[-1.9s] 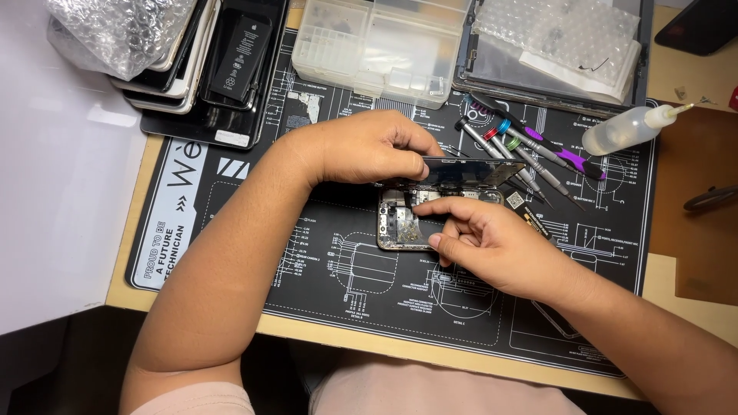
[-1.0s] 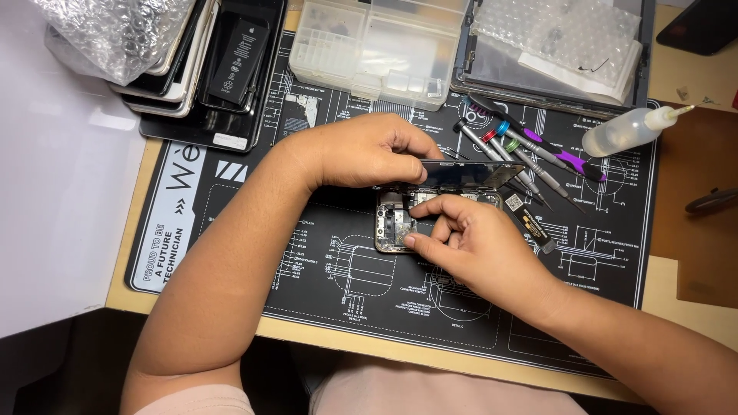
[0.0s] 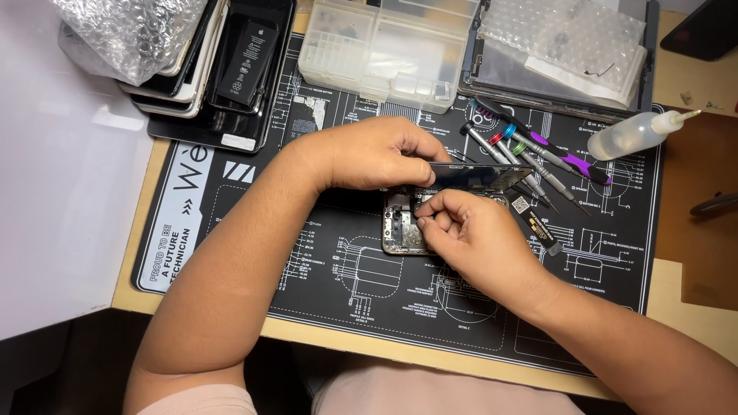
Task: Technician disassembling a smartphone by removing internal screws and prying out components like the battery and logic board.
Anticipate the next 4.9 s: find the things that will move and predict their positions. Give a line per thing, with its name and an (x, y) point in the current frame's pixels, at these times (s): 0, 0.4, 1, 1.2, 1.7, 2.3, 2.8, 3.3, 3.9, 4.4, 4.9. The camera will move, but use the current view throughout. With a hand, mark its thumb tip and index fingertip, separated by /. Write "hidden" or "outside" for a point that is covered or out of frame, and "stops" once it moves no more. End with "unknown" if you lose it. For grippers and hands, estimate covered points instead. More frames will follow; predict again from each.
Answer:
phone display panel with blue backing: (465, 176) (465, 176) (463, 174) (463, 174) (461, 172) (459, 165) (449, 155) (453, 163) (452, 167) (490, 135) (499, 142)
left hand: (431, 184)/(445, 191) (431, 184)/(447, 191) (425, 180)/(447, 186) (418, 180)/(446, 187) (423, 175)/(433, 189) (423, 168)/(430, 184) (411, 146)/(442, 149) (416, 142)/(468, 131) (415, 146)/(468, 136) (442, 130)/(450, 123) (447, 182)/(474, 129)
right hand: (428, 224)/(420, 219) (427, 226)/(419, 222) (434, 222)/(427, 199) (444, 218)/(436, 209) (503, 184)/(502, 180) (510, 180)/(509, 178) (524, 178)/(570, 139) (503, 192)/(538, 132) (497, 194)/(511, 148) (497, 173)/(607, 114) (503, 185)/(636, 136)

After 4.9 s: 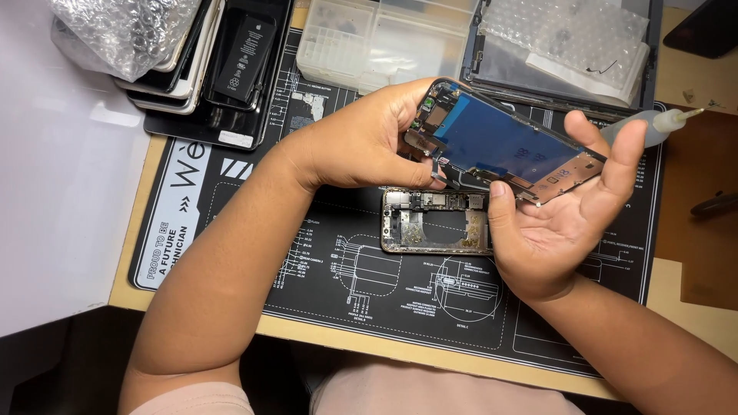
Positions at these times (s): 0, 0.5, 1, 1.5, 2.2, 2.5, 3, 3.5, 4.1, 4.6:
phone display panel with blue backing: (499, 141) (499, 144) (497, 145) (495, 146) (484, 135) (478, 131) (473, 136) (462, 103) (481, 112) (466, 116)
left hand: (447, 181)/(474, 127) (448, 181)/(482, 116) (443, 180)/(477, 117) (441, 181)/(477, 118) (446, 165)/(485, 83) (446, 158)/(478, 67) (441, 160)/(472, 62) (430, 67)/(444, 42) (505, 161)/(462, 30) (488, 154)/(436, 43)
right hand: (504, 184)/(640, 134) (503, 187)/(639, 138) (500, 185)/(635, 139) (498, 187)/(632, 137) (518, 195)/(592, 117) (520, 185)/(577, 115) (557, 176)/(559, 123) (498, 171)/(512, 118) (444, 203)/(484, 176) (427, 217)/(461, 189)

